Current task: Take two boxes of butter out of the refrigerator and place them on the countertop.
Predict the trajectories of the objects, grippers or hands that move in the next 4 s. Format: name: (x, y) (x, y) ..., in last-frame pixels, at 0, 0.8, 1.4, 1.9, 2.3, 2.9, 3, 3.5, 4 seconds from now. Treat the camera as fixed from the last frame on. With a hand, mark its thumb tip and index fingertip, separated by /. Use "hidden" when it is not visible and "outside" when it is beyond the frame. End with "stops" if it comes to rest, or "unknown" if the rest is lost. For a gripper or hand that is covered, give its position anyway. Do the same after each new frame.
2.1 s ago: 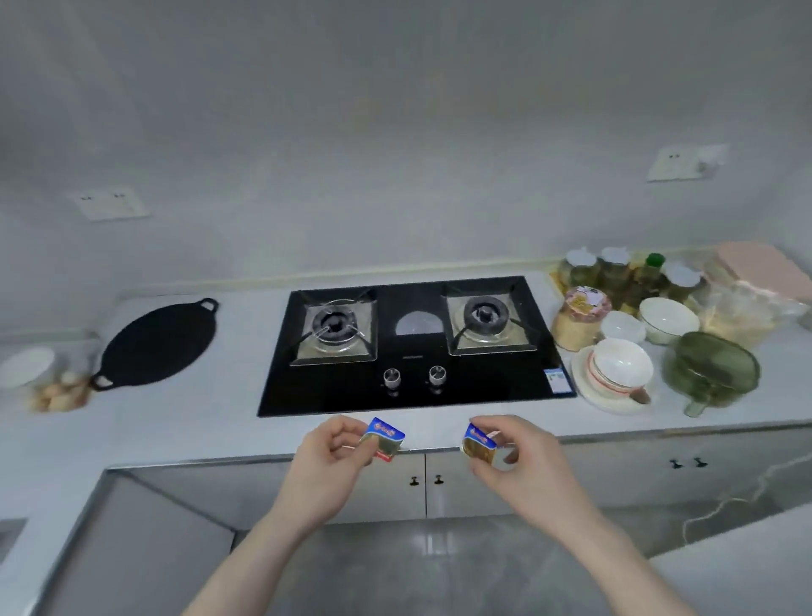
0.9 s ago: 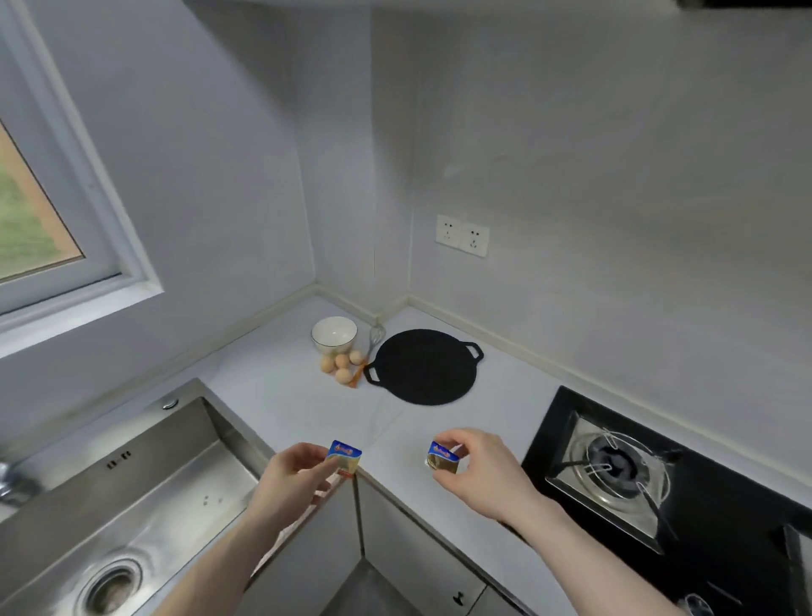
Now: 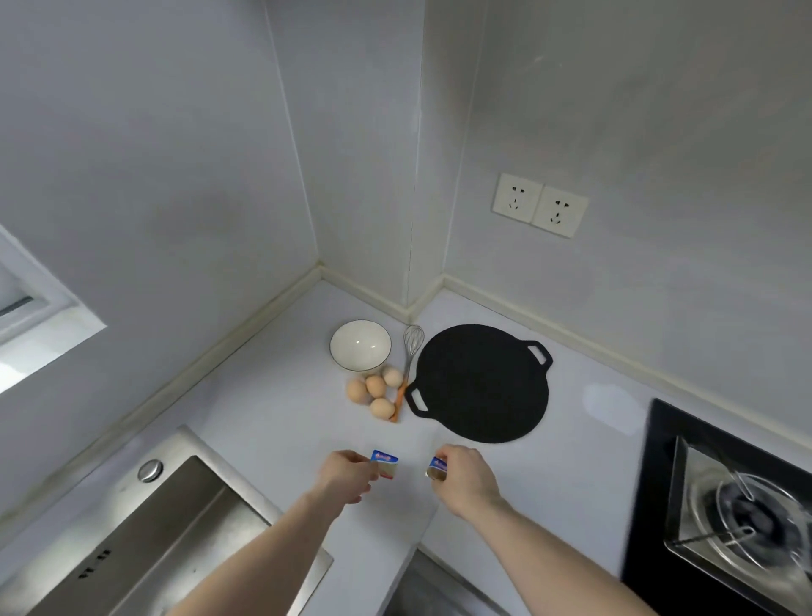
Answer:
left hand: (375, 472)/(373, 474) (394, 509)/(400, 500) outside unknown
right hand: (437, 473)/(437, 464) (477, 548)/(483, 505) unknown

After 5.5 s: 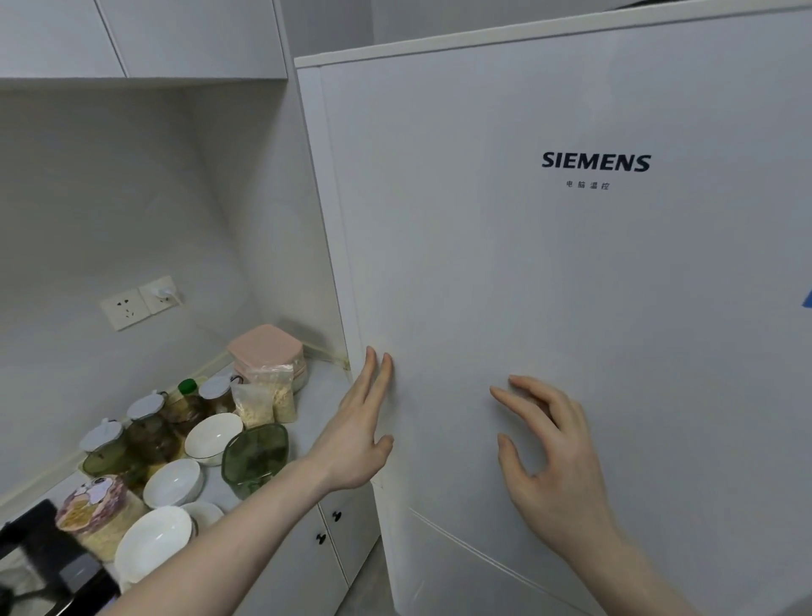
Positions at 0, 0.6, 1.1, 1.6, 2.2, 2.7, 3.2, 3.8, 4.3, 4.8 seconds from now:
white refrigerator door: (571, 343) (449, 340) hidden hidden hidden hidden hidden hidden hidden hidden
left hand: (386, 433)/(384, 353) outside/(169, 546) unknown
right hand: (508, 440)/(498, 392) (309, 545)/(288, 474) outside unknown

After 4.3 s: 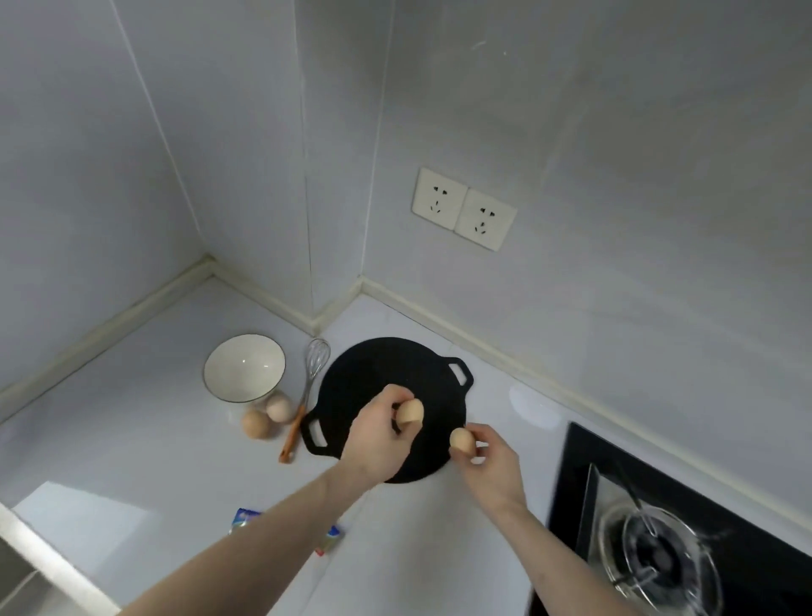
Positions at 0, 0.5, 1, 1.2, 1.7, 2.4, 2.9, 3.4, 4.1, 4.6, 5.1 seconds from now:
brown egg: (410, 413) (500, 395) (515, 385) (516, 385) (515, 383) (507, 382) stops
brown egg: (462, 441) (539, 411) (533, 393) (533, 392) (532, 395) (524, 398) stops
darker brown egg: (258, 424) (258, 424) (258, 424) (258, 424) (258, 424) (258, 424) (250, 428) (240, 450) (489, 416) (506, 403) (511, 403)
pale egg: (279, 408) (279, 408) (279, 408) (279, 408) (279, 408) (279, 408) (274, 414) (283, 426) (527, 438) (546, 422) (544, 416)
left hand: (419, 421)/(414, 399) (498, 400)/(499, 381) (516, 388)/(512, 378) (515, 390)/(513, 378) (505, 393)/(512, 370) (260, 461)/(269, 436) (256, 438)/(247, 419) (244, 455)/(240, 439) (496, 415)/(481, 418) (515, 407)/(495, 402) (530, 407)/(498, 403)
right hand: (453, 448)/(460, 430) (534, 412)/(537, 401) (532, 392)/(534, 390) (533, 390)/(535, 387) (536, 392)/(542, 383) (332, 440)/(326, 410) (271, 423)/(270, 401) (277, 442)/(278, 408) (517, 437)/(530, 424) (541, 422)/(550, 413) (537, 414)/(555, 407)

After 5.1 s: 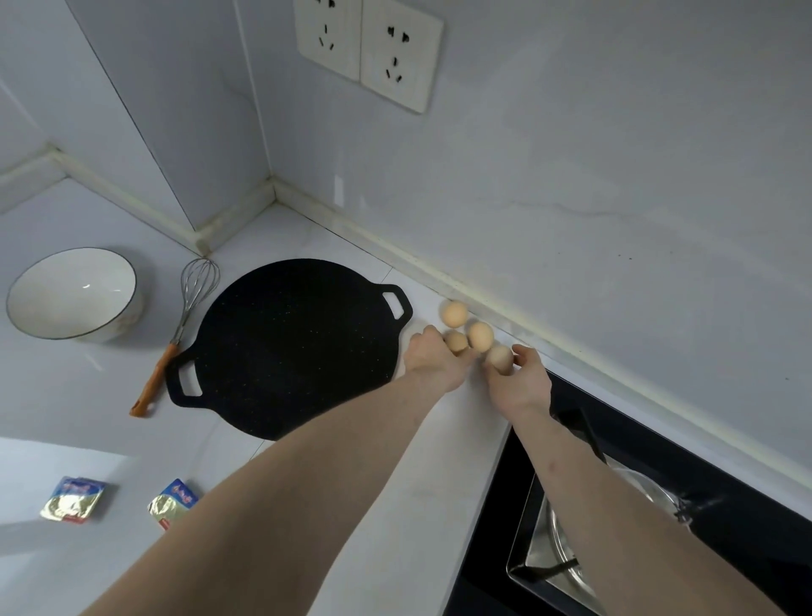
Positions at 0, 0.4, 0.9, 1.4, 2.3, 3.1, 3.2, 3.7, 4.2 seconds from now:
small butter box with blue and gold lid: (72, 499) (72, 499) (72, 499) (72, 499) (153, 497) (405, 397) (412, 393) (427, 392) (436, 371)
small butter box with blue and gold lid: (173, 503) (173, 503) (173, 503) (173, 503) (262, 509) (469, 426) (471, 425) (475, 426) (480, 403)
darker brown egg: (455, 342) (454, 346) (441, 350) stops
left hand: (477, 347)/(441, 342) (463, 359)/(431, 338) (323, 432)/(326, 392) (16, 518)/(36, 466) (156, 521)/(152, 482) (387, 395)/(400, 376) (382, 398)/(398, 384) (437, 403)/(418, 380) (426, 378)/(432, 355)
right hand: (488, 355)/(514, 346) (493, 369)/(527, 357) (401, 437)/(416, 395) (186, 530)/(201, 475) (232, 530)/(260, 494) (457, 445)/(469, 421) (459, 444)/(469, 421) (461, 440)/(476, 420) (474, 415)/(482, 394)

